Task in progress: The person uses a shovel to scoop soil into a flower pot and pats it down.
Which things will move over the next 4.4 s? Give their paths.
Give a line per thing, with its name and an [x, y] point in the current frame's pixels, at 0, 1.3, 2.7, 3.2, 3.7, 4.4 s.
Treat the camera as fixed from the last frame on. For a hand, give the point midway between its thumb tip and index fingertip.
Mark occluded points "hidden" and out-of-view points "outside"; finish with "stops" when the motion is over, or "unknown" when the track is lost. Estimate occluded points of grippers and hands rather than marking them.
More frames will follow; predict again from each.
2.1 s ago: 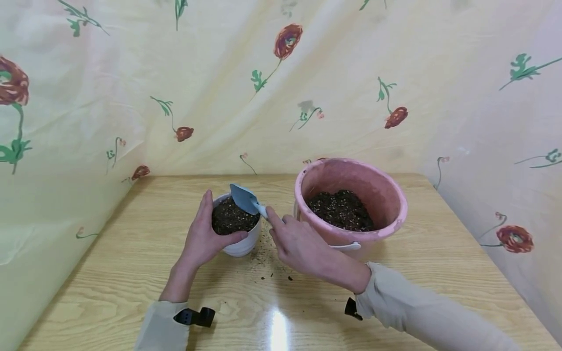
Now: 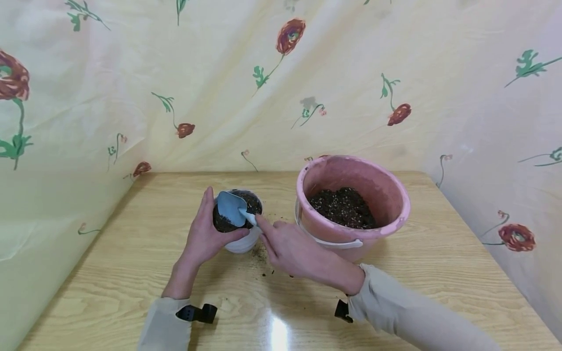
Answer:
right hand: [267, 227] [268, 224] [259, 221] [271, 217] stops

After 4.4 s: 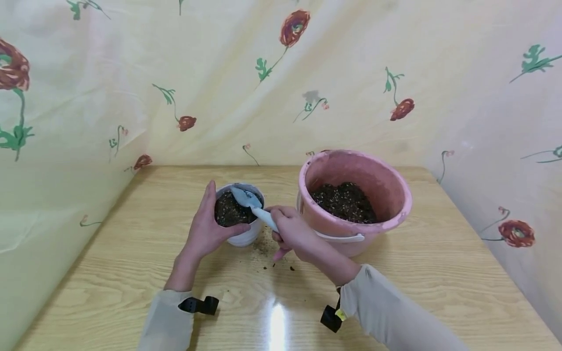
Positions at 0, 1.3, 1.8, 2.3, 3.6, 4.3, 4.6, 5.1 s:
light blue garden shovel: [259, 212] [254, 215] [255, 213] [253, 218] [258, 207] [261, 198] [272, 196] [318, 184]
right hand: [275, 212] [268, 212] [267, 210] [265, 217] [277, 217] [293, 209] [305, 206] [355, 197]

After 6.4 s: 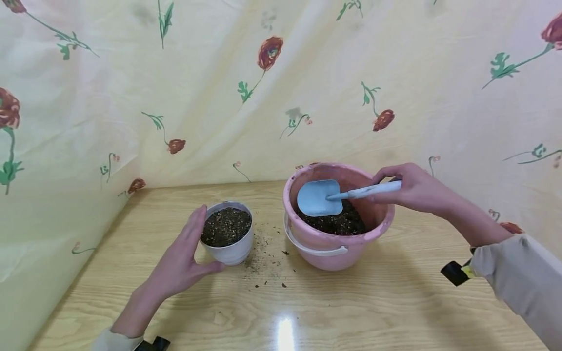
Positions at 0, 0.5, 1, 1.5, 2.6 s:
light blue garden shovel: [347, 195] [338, 204] [335, 205] [333, 213] [335, 217]
left hand: [224, 238] [208, 243] [201, 238] [199, 243] [197, 246]
right hand: [378, 196] [371, 200] [363, 202] [358, 209] [358, 209]

